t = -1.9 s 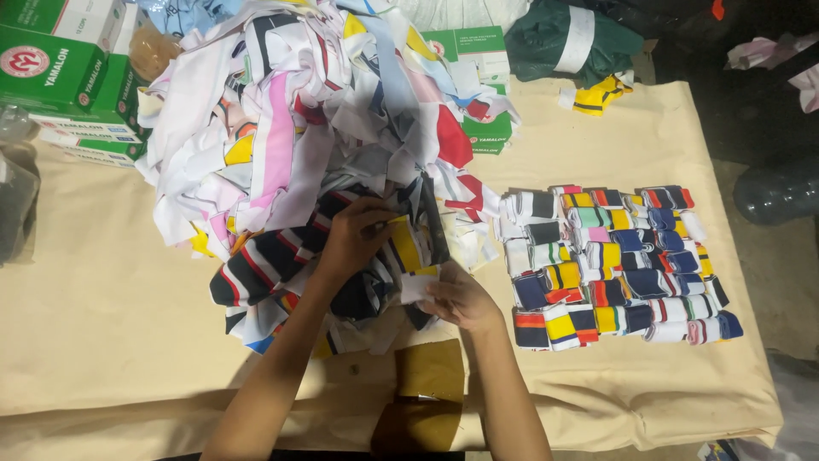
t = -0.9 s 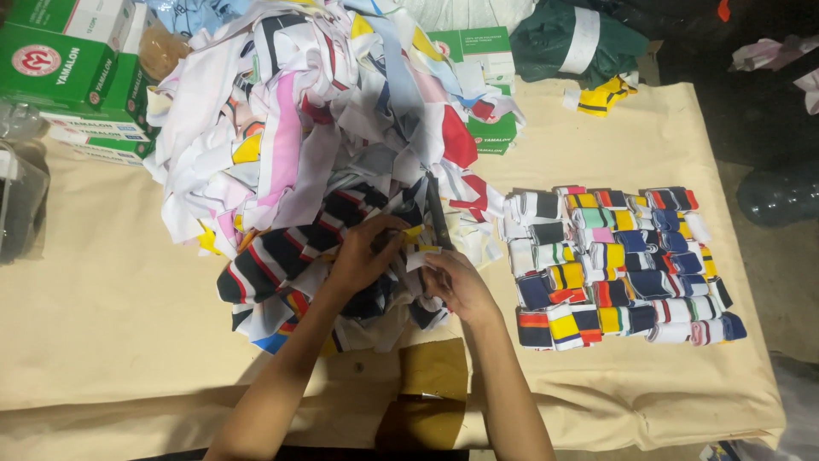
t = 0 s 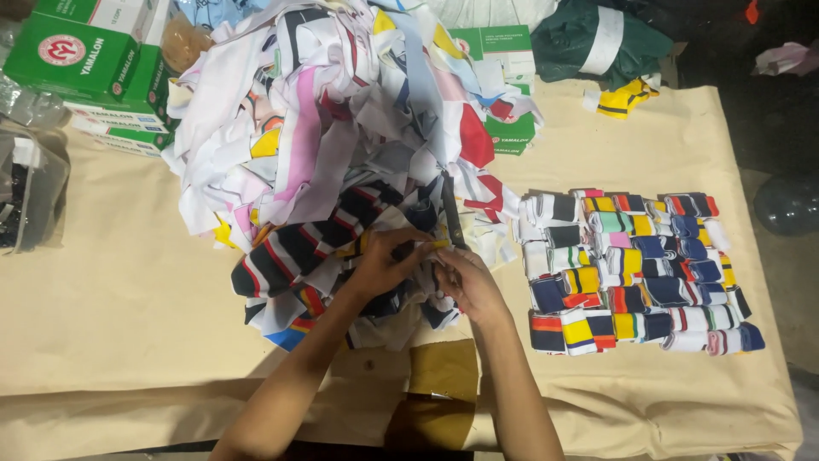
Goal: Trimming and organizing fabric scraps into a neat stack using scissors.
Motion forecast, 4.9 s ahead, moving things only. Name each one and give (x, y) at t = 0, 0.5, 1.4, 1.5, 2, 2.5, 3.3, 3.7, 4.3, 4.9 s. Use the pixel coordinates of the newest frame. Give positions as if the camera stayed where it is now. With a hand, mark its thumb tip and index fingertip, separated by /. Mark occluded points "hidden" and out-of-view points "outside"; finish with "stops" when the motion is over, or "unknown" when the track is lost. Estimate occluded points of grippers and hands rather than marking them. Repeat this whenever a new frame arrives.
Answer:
yellow and white fabric strip with navy stripe: (436, 251) (435, 251) (438, 254) (438, 252) (441, 250) (430, 242) (423, 236) (418, 238) (431, 239) (435, 238)
left hand: (436, 241)/(440, 237) (433, 242)/(442, 234) (432, 244)/(444, 236) (431, 245)/(443, 237) (437, 265)/(442, 238) (404, 218)/(420, 217) (400, 211)/(413, 210) (389, 211)/(401, 207) (411, 227)/(425, 223) (426, 254)/(433, 232)
right hand: (438, 247)/(448, 268) (438, 244)/(443, 261) (439, 256)/(443, 271) (443, 254)/(448, 268) (448, 251)/(463, 265) (433, 244)/(441, 223) (422, 249)/(429, 260) (437, 243)/(437, 242) (418, 246)/(423, 249) (433, 243)/(434, 252)

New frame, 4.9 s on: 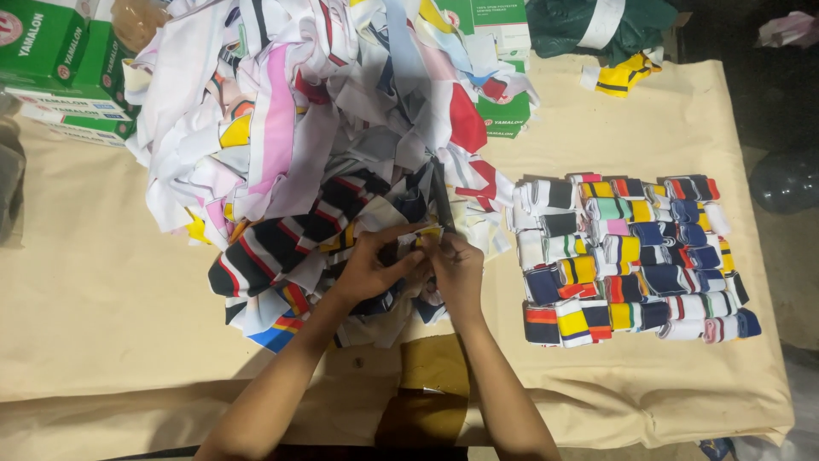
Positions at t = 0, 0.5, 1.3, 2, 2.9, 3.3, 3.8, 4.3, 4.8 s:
yellow and white fabric strip with navy stripe: (427, 234) (414, 242) (422, 243) (429, 239) (575, 263) (602, 282) (607, 279) (622, 274) (593, 274)
folded yellow fabric with black stripe: (578, 269) (578, 269) (578, 269) (578, 269) (578, 269) (578, 269) (573, 260) (583, 281) (564, 292)
left hand: (418, 253)/(425, 229) (408, 240)/(420, 229) (402, 235)/(415, 235) (415, 250)/(419, 230) (554, 280)/(553, 256) (554, 301)/(562, 288) (555, 271)/(561, 259) (557, 278)/(558, 274) (543, 286)/(548, 286)
right hand: (425, 239)/(427, 248) (431, 244)/(428, 233) (439, 249)/(439, 243) (436, 247)/(444, 227) (578, 259)/(584, 251) (604, 280)/(604, 273) (617, 282)/(621, 273) (623, 273)/(628, 270) (587, 276)/(595, 272)

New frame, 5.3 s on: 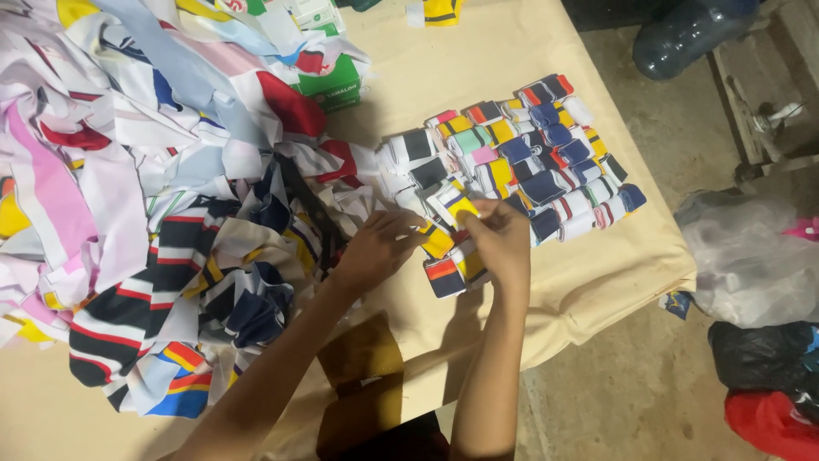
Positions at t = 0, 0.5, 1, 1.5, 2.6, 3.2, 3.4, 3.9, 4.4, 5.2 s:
yellow and white fabric strip with navy stripe: (457, 205) (412, 195) (405, 196) (407, 201) (373, 214) stops
yellow and white fabric strip with navy stripe: (256, 243) (256, 243) (256, 243) (256, 243) (211, 246) (171, 234) (160, 256) (157, 246) (299, 315) (235, 298)
folded yellow fabric with black stripe: (435, 239) hidden hidden hidden (390, 252) stops
left hand: (416, 243)/(424, 241) (406, 207)/(405, 193) (411, 229)/(408, 189) (410, 216)/(408, 204) (247, 250)/(236, 229) (283, 284)/(286, 276) (227, 266)/(255, 242) (214, 190)/(241, 182) (348, 277)/(347, 319) (287, 274)/(295, 294)
right hand: (456, 213)/(464, 204) (414, 203)/(422, 201) (416, 203)/(415, 199) (412, 196)/(409, 186) (277, 241)/(286, 224) (300, 194)/(297, 196) (318, 210)/(318, 219) (349, 222)/(345, 249) (326, 232)/(319, 239) (309, 231)/(334, 254)

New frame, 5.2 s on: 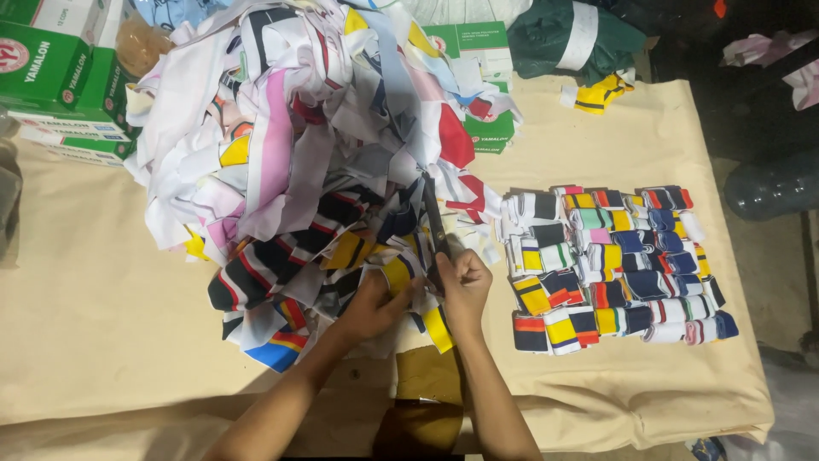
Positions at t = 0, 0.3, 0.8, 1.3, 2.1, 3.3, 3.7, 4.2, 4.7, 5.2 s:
yellow and white fabric strip with navy stripe: (412, 289) (415, 292) (387, 269) (377, 281) (389, 250) (383, 251) (387, 249) (391, 256) (399, 261) (405, 268)
left hand: (420, 281)/(418, 301) (426, 287)/(421, 304) (373, 242)/(391, 261) (347, 229)/(373, 211) (365, 224)/(370, 225) (336, 227)/(339, 224) (347, 220)/(347, 261) (343, 235)/(349, 261) (407, 267)/(426, 250) (402, 256)/(411, 275)
right hand: (441, 251)/(456, 278) (433, 254)/(448, 280) (410, 277)/(405, 275) (405, 281)/(394, 276) (432, 267)/(436, 282) (433, 251)/(439, 273) (443, 248)/(445, 271) (440, 264)/(438, 243) (428, 275)/(419, 253) (408, 273)/(421, 273)

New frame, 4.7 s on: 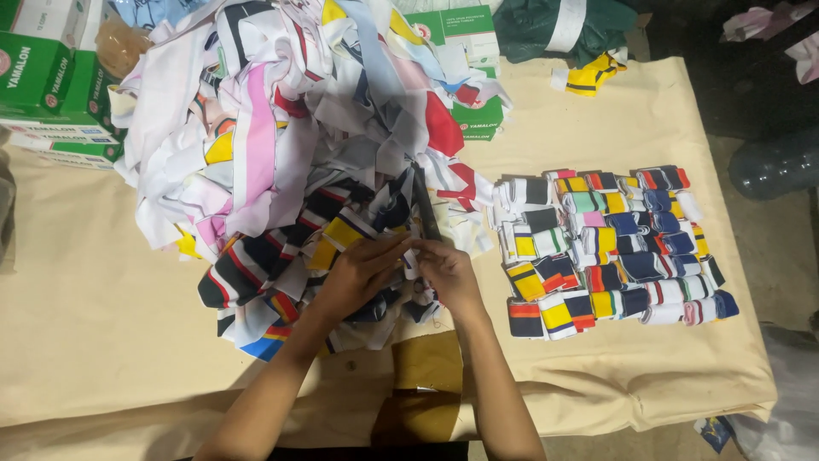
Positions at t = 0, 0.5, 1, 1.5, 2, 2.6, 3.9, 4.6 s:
left hand: (398, 258)/(415, 240) (391, 247)/(402, 265) (389, 260)/(400, 240) (384, 243)/(396, 235) (346, 230)/(355, 223) (382, 258)/(364, 214) (395, 266)/(400, 228) (382, 239)/(389, 197)
right hand: (421, 265)/(411, 244) (400, 264)/(413, 264) (413, 259)/(415, 254) (426, 252)/(428, 252) (423, 253)/(421, 251) (412, 253)/(411, 250) (411, 247)/(415, 249) (401, 272)/(411, 288)

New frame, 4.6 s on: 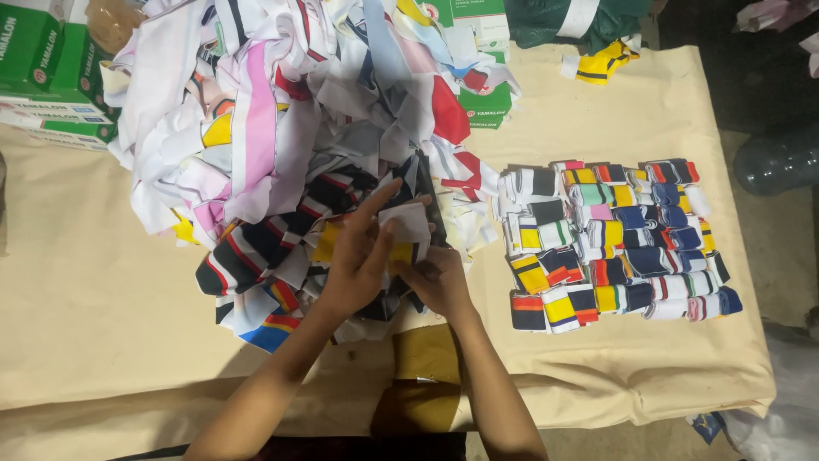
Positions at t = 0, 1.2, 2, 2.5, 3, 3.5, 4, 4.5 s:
yellow and white fabric strip with navy stripe: (402, 238) (415, 259) (400, 260) (403, 254) (410, 250) (407, 249) (401, 247) (373, 232)
left hand: (383, 229)/(391, 186) (403, 234)/(407, 194) (370, 210)/(373, 179) (385, 242)/(403, 211) (388, 243)/(407, 212) (392, 245)/(409, 212) (393, 238)/(397, 205) (349, 200)/(351, 174)
right hand: (401, 262)/(412, 279) (446, 268)/(410, 273) (428, 269)/(421, 285) (415, 235)/(411, 258) (415, 245)/(418, 248) (397, 243)/(417, 238) (407, 242)/(422, 238) (385, 257)/(403, 226)

